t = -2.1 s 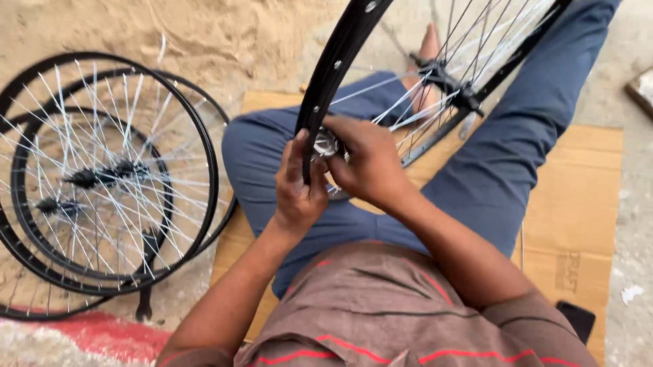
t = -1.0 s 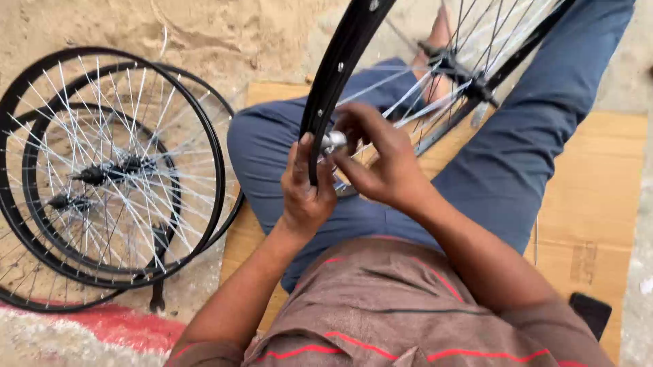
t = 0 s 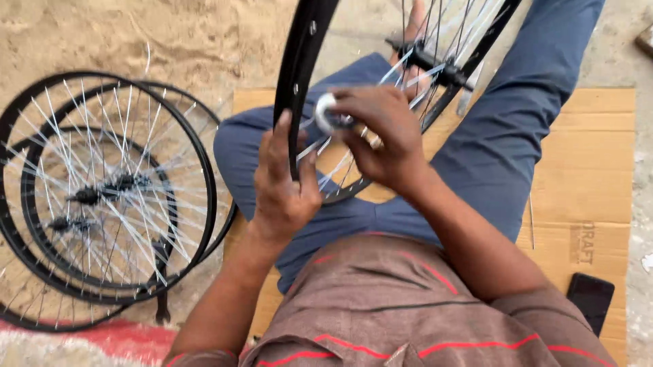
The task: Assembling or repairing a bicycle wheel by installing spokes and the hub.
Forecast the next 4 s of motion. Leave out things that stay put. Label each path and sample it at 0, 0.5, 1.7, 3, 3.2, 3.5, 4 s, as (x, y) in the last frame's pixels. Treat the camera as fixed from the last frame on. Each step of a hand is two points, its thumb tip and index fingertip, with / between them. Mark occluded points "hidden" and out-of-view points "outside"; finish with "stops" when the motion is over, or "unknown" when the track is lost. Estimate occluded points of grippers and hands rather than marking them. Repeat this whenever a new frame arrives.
black spoked bicycle wheel: (420, 61) (406, 65) (419, 77) (427, 62) (433, 62) (443, 62) (450, 77)
round silver spoke wrench: (332, 113) (287, 123) (245, 100) (245, 100) (245, 100) (245, 100) hidden
left hand: (311, 147)/(283, 109) (292, 145)/(262, 106) (298, 163)/(279, 127) (350, 160)/(312, 98) (347, 161)/(307, 99) (330, 156)/(297, 103) (329, 170)/(297, 105)
right hand: (336, 131)/(342, 111) (299, 125)/(286, 104) (302, 155)/(292, 135) (353, 123)/(351, 111) (348, 123)/(357, 103) (333, 125)/(348, 96) (331, 134)/(337, 108)

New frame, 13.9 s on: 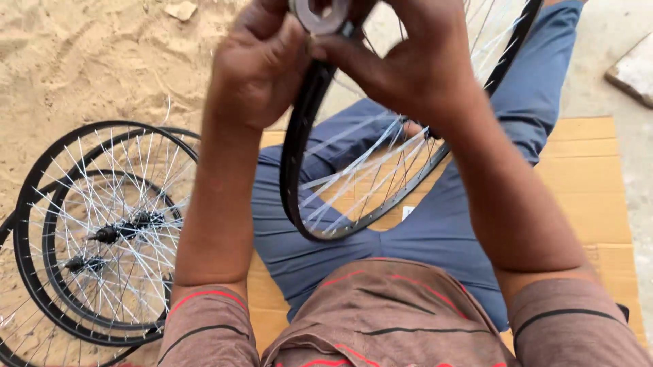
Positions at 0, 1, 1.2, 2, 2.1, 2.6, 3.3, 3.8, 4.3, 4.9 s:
black spoked bicycle wheel: (408, 117) (443, 123) (444, 124) (443, 125) (442, 125) (442, 121) (438, 130) (426, 114) (421, 119) (415, 110)
round silver spoke wrench: hidden (414, 164) (411, 163) (366, 166) (356, 162) (322, 177) (329, 187) (313, 181) (320, 194) (315, 199)
left hand: (284, 25)/(303, 5) (322, 200)/(316, 171) (318, 198)/(308, 169) (317, 218)/(306, 188) (316, 218)/(305, 188) (306, 218)/(293, 181) (307, 221)/(297, 186) (292, 217)/(280, 184) (307, 228)/(287, 208) (311, 232)/(295, 200)

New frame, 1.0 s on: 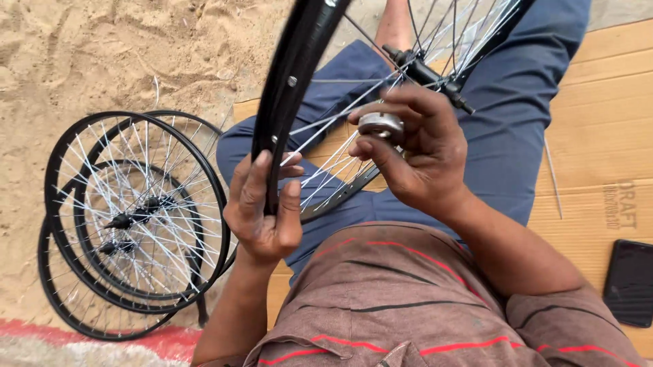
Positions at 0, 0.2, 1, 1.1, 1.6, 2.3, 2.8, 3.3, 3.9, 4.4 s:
black spoked bicycle wheel: (408, 73) (410, 75) (408, 76) (407, 76) (413, 71) (407, 82) (395, 65) (392, 72) (382, 61) (374, 60)
round silver spoke wrench: (381, 126) (377, 125) (325, 136) (315, 133) (278, 155) (288, 165) (279, 159) (281, 173) stops
left hand: (288, 178)/(264, 150) (283, 177)/(254, 149) (281, 199)/(259, 170) (281, 199)/(258, 170) (273, 200)/(252, 162) (276, 202)/(257, 168) (265, 199)/(244, 166) (289, 207)/(256, 190) (289, 211)/(263, 181) (285, 206)/(256, 176)
right hand: (368, 144)/(393, 98) (374, 151)/(372, 95) (302, 161)/(320, 126) (301, 154)/(314, 114) (291, 156)/(288, 150) (294, 182)/(281, 151) (271, 158)/(274, 133) (288, 190)/(288, 166) (299, 174)/(281, 163) (292, 189)/(279, 161)

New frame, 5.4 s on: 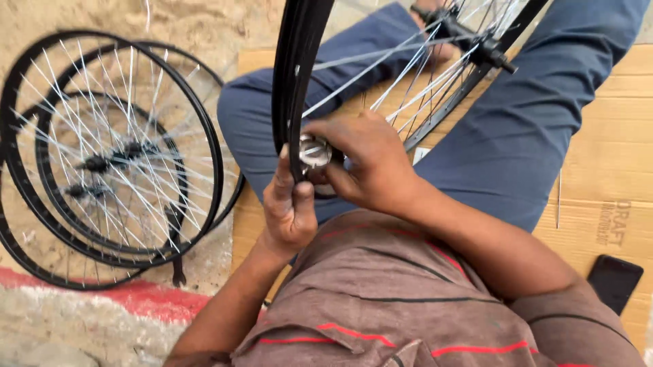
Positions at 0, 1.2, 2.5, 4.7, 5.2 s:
black spoked bicycle wheel: (447, 41) (448, 40) (451, 51) hidden (464, 28)
round silver spoke wrench: (314, 152) (322, 154) (333, 117) (319, 84) (364, 16)
left hand: (310, 186)/(286, 149) (313, 187)/(291, 151) (317, 160)/(299, 111) unknown
right hand: (323, 165)/(315, 119) (320, 165)/(315, 127) (334, 181)/(339, 136) (329, 93)/(326, 72) (353, 62)/(370, 28)

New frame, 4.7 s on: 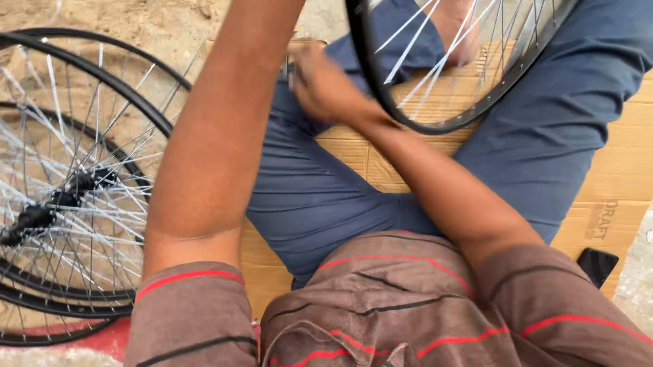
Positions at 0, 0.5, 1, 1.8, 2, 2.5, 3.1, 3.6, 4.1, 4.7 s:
black spoked bicycle wheel: hidden (509, 53) (489, 75) (497, 92) (488, 95) (475, 96) (480, 89) (482, 83) (491, 100) (494, 97)
round silver spoke wrench: (290, 71) (385, 21) (352, 107) (348, 133) (364, 125) (339, 122) (316, 126) (325, 142) (311, 148) (322, 146)
right hand: (302, 82)/(299, 58) (361, 74)/(395, 41) (318, 129)/(369, 91) (329, 123)/(320, 98) (342, 127)/(333, 92) (337, 125)/(340, 112) (319, 132)/(316, 97) (313, 152)/(312, 110) (311, 151)/(308, 129) (303, 145)/(313, 108)

